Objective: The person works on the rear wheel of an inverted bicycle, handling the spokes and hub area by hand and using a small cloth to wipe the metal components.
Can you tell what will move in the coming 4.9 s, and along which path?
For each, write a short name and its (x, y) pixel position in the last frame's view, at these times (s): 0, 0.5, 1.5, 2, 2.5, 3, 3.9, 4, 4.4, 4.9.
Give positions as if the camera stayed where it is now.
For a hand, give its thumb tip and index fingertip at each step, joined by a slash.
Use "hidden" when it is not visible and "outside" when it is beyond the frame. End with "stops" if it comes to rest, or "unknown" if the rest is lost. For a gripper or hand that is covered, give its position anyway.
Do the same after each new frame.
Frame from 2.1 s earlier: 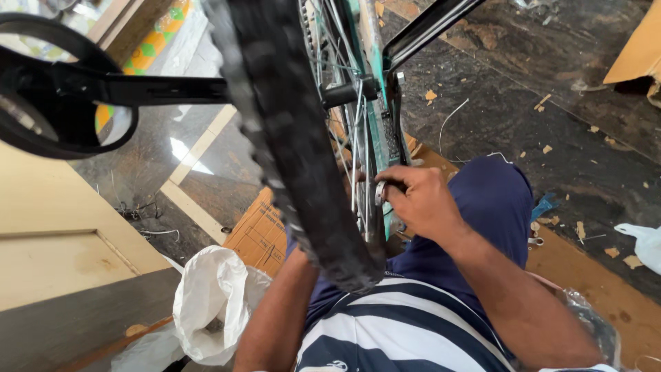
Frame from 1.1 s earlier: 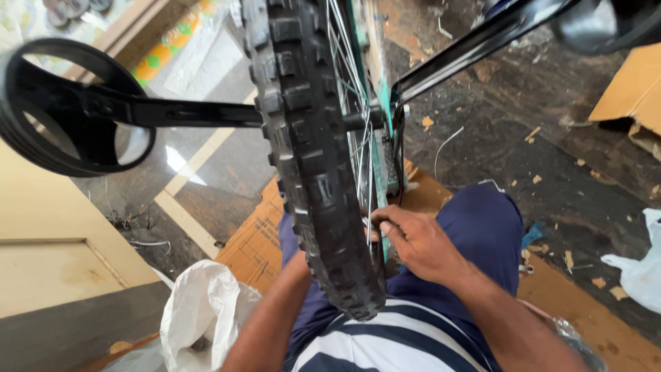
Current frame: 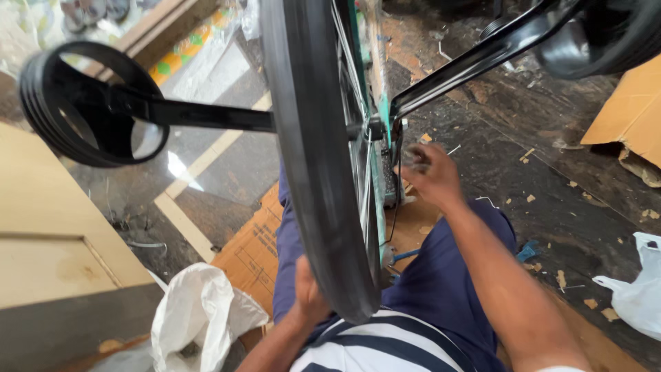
bicycle rear wheel with black knobby tire: (325, 150) (327, 162) (334, 164) (348, 161) (346, 163) (339, 163) stops
left hand: (333, 258)/(351, 241) (316, 257)/(321, 250) (324, 239)/(343, 219) (303, 256)/(316, 250) (307, 260)/(320, 256) (307, 263)/(318, 257) (304, 274)/(318, 264) (304, 278)/(317, 265) (364, 328)/(335, 263) (363, 312)/(341, 266)
right hand: (400, 170)/(409, 150) (374, 169)/(386, 171) (382, 169)/(386, 167) (378, 167)/(382, 163) (379, 169)/(385, 167) (383, 170)/(386, 168) (381, 170)/(385, 168) stops

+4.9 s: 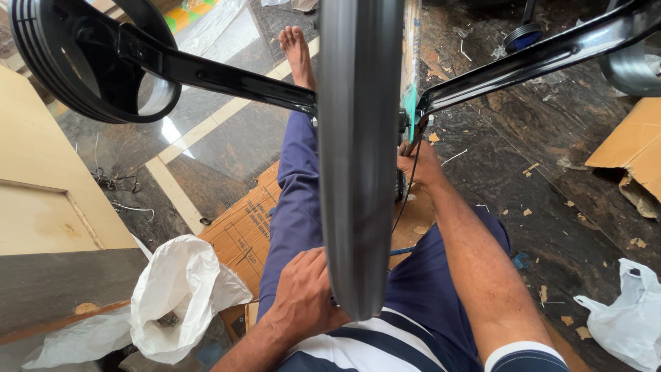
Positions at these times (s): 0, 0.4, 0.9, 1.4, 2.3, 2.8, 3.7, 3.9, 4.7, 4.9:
bicycle rear wheel with black knobby tire: (358, 150) (354, 150) (354, 151) (349, 150) (327, 154) (327, 157) (340, 142) (347, 136) (338, 139) (340, 144)
small round metal spoke wrench: hidden hidden hidden hidden (393, 207) (380, 209) (373, 237) (375, 238) (372, 236) (375, 247)
left hand: (368, 302)/(352, 254) (362, 299)/(351, 272) (364, 303)/(351, 272) (370, 299)/(366, 277) (355, 201)/(357, 201) (357, 202)/(358, 195) (342, 232)/(354, 212) (366, 242)/(385, 223) (360, 213)/(368, 187) (374, 232)/(385, 208)
right hand: (388, 160)/(398, 162) (384, 160)/(401, 165) (383, 158)/(398, 162) (386, 159)/(396, 162) (396, 218)/(394, 200) (385, 218)/(381, 201) (385, 299)/(392, 262) (384, 296)/(391, 261) (384, 294)/(391, 258) (385, 292)/(393, 255)

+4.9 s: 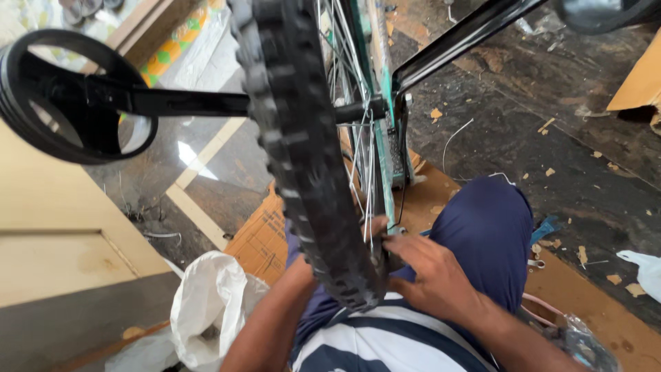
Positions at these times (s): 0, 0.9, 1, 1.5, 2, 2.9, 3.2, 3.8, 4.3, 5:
bicycle rear wheel with black knobby tire: (315, 145) (300, 150) (299, 152) (306, 156) (284, 159) (311, 152) (313, 151) (310, 149) (315, 142) (299, 157)
small round metal spoke wrench: (370, 240) hidden hidden hidden (368, 208) (368, 222) (368, 225) hidden hidden (392, 215)
left hand: (366, 224)/(373, 199) (361, 232)/(360, 209) (361, 234)/(358, 210) (345, 209)/(341, 188) (349, 209)/(345, 190) (373, 235)/(377, 216) (347, 222)/(350, 205) (358, 221)/(360, 205) (351, 256)/(355, 244) (362, 199)/(360, 191)
right hand: (386, 282)/(387, 244) (378, 216)/(368, 203) (370, 213)/(361, 204) (369, 179)/(370, 162) (374, 214)/(369, 195) (389, 263)/(380, 223) (382, 280)/(380, 240) (386, 286)/(379, 244) (365, 257)/(361, 238) (393, 209)/(388, 198)

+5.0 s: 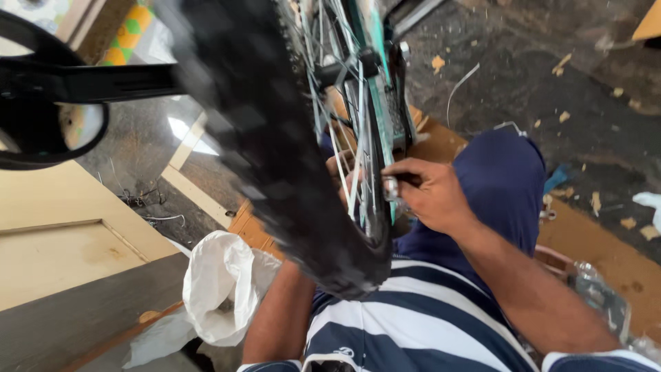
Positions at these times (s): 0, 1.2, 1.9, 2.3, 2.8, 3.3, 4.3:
bicycle rear wheel with black knobby tire: (289, 134) (281, 141) (298, 137) (289, 137) (291, 139) (293, 137) (317, 98)
small round metal spoke wrench: (390, 189) (364, 193) (364, 195) (360, 178) (364, 187) (362, 199) hidden
left hand: (359, 175)/(357, 166) (372, 201)/(368, 181) (354, 196)/(349, 176) (354, 196)/(348, 177) (354, 186)/(356, 167) (321, 164)/(320, 147) (328, 196)/(335, 186)
right hand: (391, 183)/(385, 172) (389, 202)/(381, 185) (381, 256)/(379, 207) (376, 270)/(380, 222) (375, 281)/(382, 229) (374, 297)/(382, 239) (388, 217)/(388, 196)

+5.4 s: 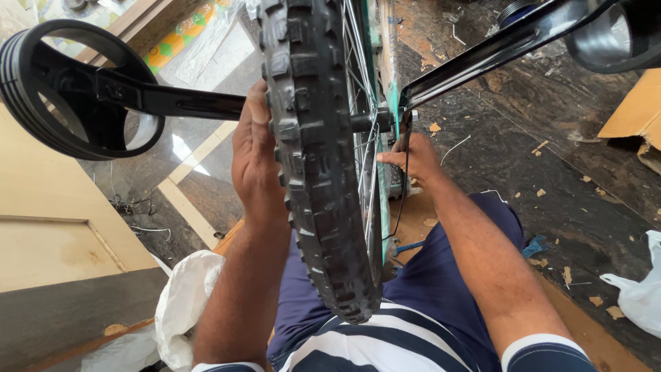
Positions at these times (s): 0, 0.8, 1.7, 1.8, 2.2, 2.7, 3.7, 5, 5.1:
bicycle rear wheel with black knobby tire: (322, 150) (323, 153) (323, 152) (323, 154) (319, 156) (345, 159) (335, 159) (321, 163) (322, 161)
left hand: (255, 110)/(285, 77) (271, 170)/(290, 129) (319, 253)/(328, 259) (311, 244)/(325, 247) (251, 99)/(277, 74) (290, 230)/(303, 218) (273, 262)/(289, 256) outside outside

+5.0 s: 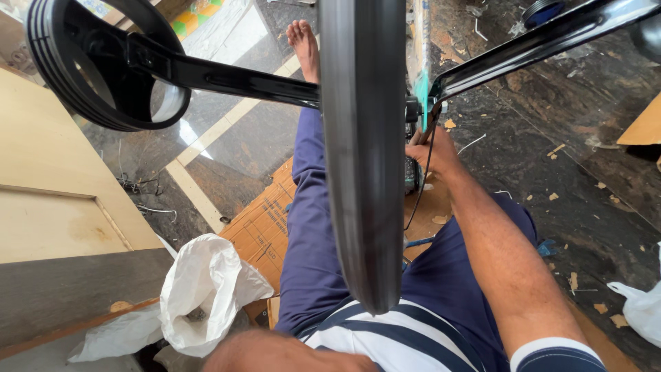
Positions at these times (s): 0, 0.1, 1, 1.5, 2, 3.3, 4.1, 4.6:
bicycle rear wheel with black knobby tire: (365, 145) (364, 142) (355, 143) (357, 143) (356, 144) (358, 145) (348, 143) (353, 140)
left hand: (272, 367)/(327, 360) outside/(333, 366) (371, 334)/(356, 277) (373, 310)/(353, 265) (378, 304)/(359, 257) (362, 338)/(339, 211) (374, 318)/(361, 257) (378, 294)/(376, 268)

